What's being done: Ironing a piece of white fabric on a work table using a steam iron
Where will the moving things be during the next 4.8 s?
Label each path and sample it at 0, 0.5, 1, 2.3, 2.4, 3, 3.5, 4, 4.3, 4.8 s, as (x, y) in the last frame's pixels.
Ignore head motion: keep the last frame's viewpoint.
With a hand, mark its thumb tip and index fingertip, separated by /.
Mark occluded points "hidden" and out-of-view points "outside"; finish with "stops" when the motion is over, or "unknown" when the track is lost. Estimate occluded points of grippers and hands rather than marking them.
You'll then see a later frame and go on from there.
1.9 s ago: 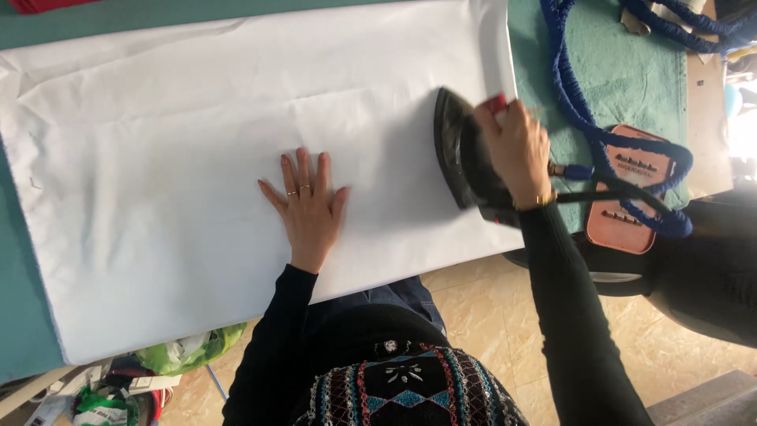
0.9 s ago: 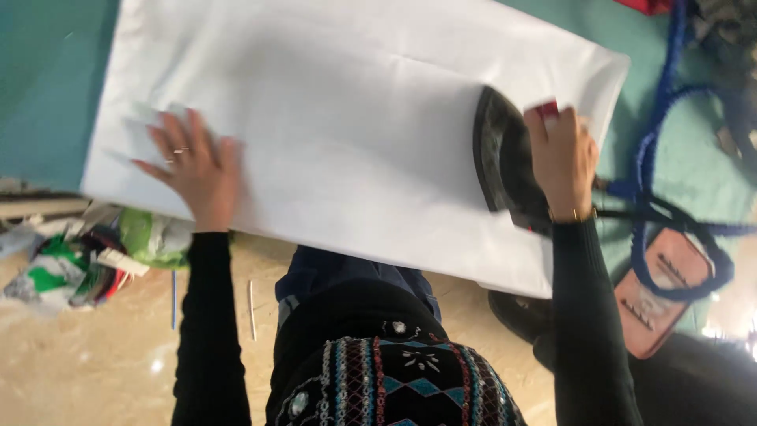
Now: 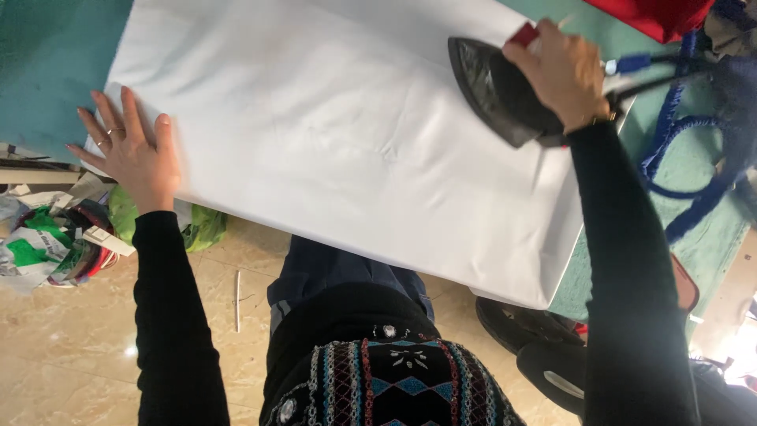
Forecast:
black steam iron with red button: (520, 92) (513, 118) (488, 240) (546, 158) (531, 186) (505, 163) (492, 160) (413, 202) (430, 140) (377, 189)
left hand: (163, 116)/(126, 87) (161, 114)/(124, 85) (163, 113)/(126, 86) (170, 105)/(123, 80) (197, 107)/(156, 76) (250, 117)/(231, 81) (245, 118)/(224, 80) (173, 114)/(154, 70) (171, 114)/(148, 69) (225, 9)/outside
right hand: (506, 48)/(534, 48) (485, 89)/(515, 82) (448, 247)/(486, 241) (514, 137)/(552, 136) (497, 174)/(533, 168) (468, 146)/(511, 143) (452, 147)/(494, 138) (372, 200)/(414, 194) (398, 107)/(438, 107) (346, 176)/(384, 174)

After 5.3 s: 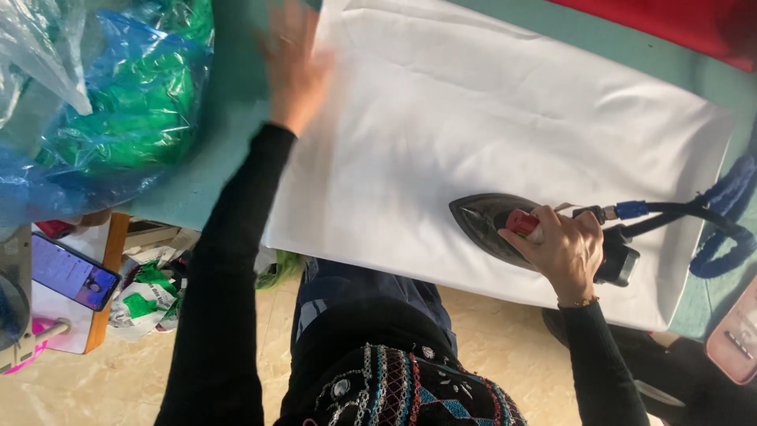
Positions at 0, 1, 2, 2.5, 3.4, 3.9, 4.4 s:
black steam iron with red button: (538, 234) (567, 153) (547, 229) (567, 199) (561, 245) (614, 202) (642, 117)
left hand: (333, 57)/(323, 20) (381, 14)/outside (380, 14)/outside (409, 69)/(402, 31) (400, 149)/(392, 113) (404, 149)/(393, 115) (414, 151)/(399, 113)
right hand: (498, 230)/(543, 229) (528, 132)/(575, 125) (501, 229)/(541, 216) (532, 174)/(572, 175) (518, 243)/(552, 227) (581, 184)/(620, 180) (616, 68)/(662, 75)

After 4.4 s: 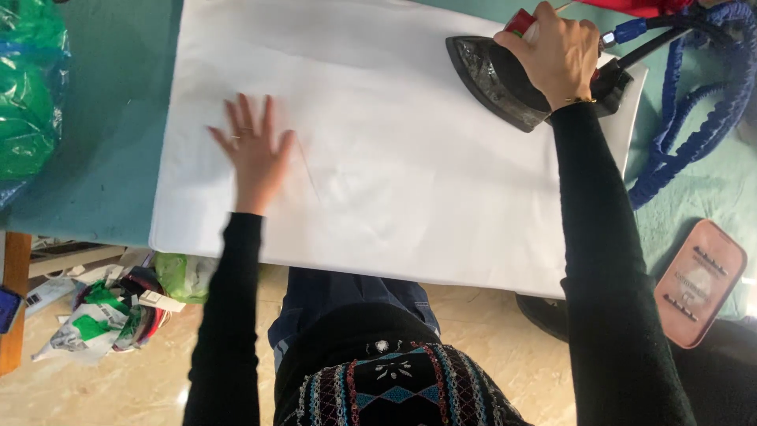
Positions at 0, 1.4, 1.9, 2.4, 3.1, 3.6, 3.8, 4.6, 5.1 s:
black steam iron with red button: (530, 80) (511, 62) (485, 153) (508, 72) (476, 170) (468, 141) (481, 94) (437, 232) (523, 104)
right hand: (496, 32)/(540, 34) (494, 11)/(523, 0) (450, 139)/(490, 120) (469, 27)/(514, 26) (432, 155)/(473, 149) (431, 119)/(467, 110) (445, 53)/(483, 47) (396, 230)/(432, 218) (496, 62)/(537, 65)

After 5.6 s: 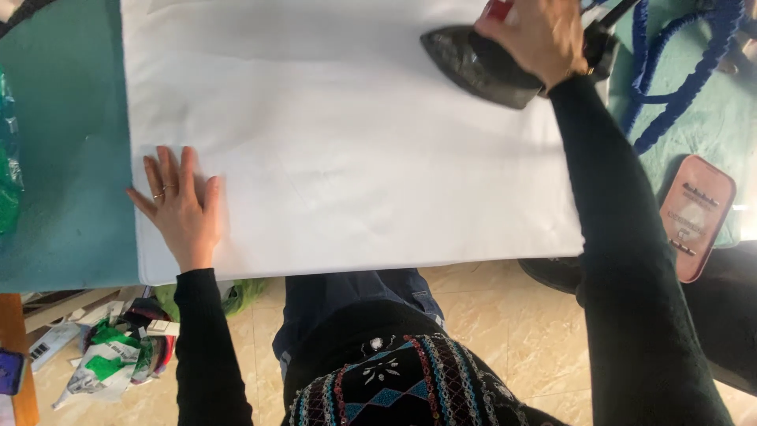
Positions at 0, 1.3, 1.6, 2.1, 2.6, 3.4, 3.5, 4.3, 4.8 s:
black steam iron with red button: (511, 59) (571, 81) (547, 123) (520, 61) (488, 127) (394, 144) (383, 135) (360, 28) (340, 141)
left hand: (216, 179)/(188, 148) (219, 181)/(192, 150) (228, 163)/(195, 135) (229, 144)/(204, 110) (233, 144)/(205, 115) (208, 111)/(188, 91) (208, 83)/(187, 57) (184, 19)/outside (176, 17)/outside
right hand: (480, 37)/(505, 12) (538, 47)/(589, 35) (511, 106)/(553, 93) (483, 12)/(524, 17) (452, 111)/(489, 95) (352, 131)/(391, 112) (342, 122)/(381, 102) outside (299, 137)/(337, 120)

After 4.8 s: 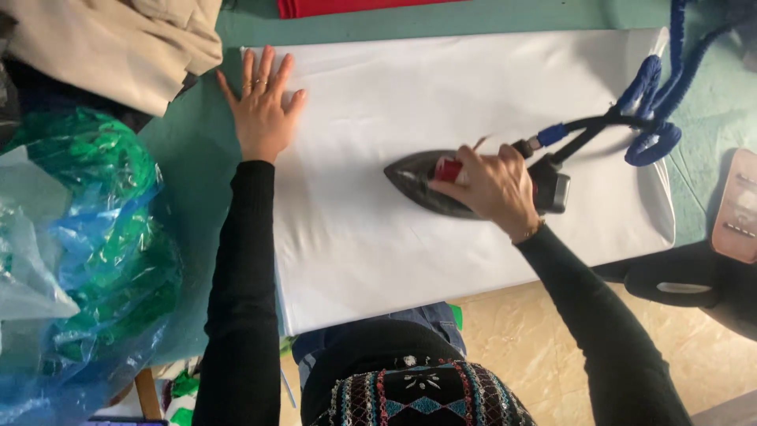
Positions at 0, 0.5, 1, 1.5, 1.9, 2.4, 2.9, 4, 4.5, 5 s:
black steam iron with red button: (473, 182) (482, 102) (491, 142) (564, 196) (506, 268) (484, 203) (487, 229) (464, 294) (427, 222) (411, 204)
left hand: (302, 88)/(291, 55) (299, 89)/(290, 56) (300, 90)/(289, 55) (305, 89)/(292, 56) (302, 90)/(291, 57) (329, 170)/(311, 138) (318, 269)/(305, 245) (288, 272)/(286, 249) (283, 270)/(281, 247) (287, 266)/(278, 242)
right hand: (431, 182)/(467, 163) (443, 73)/(480, 59) (459, 127)/(491, 117) (541, 194)/(572, 182) (472, 300)/(492, 264) (441, 195)/(478, 180) (446, 243)/(483, 218) (423, 302)/(456, 282) (377, 206)/(416, 195) (367, 181)/(405, 171)

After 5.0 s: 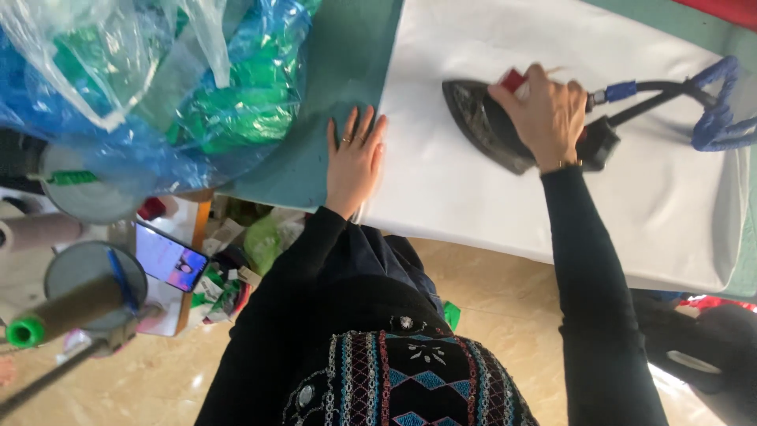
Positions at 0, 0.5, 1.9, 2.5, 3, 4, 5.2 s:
black steam iron with red button: (520, 125) (509, 165) (506, 155) (530, 80) (518, 129) (534, 31) (492, 95)
left hand: (381, 146)/(384, 118) (380, 144)/(386, 115) (389, 139)/(386, 108) (383, 95)/(390, 68) stops
right hand: (491, 87)/(528, 92) (476, 143)/(516, 139) (488, 128)/(524, 130) (500, 36)/(540, 37) (484, 104)/(526, 101) (497, 0)/outside (447, 78)/(494, 72)

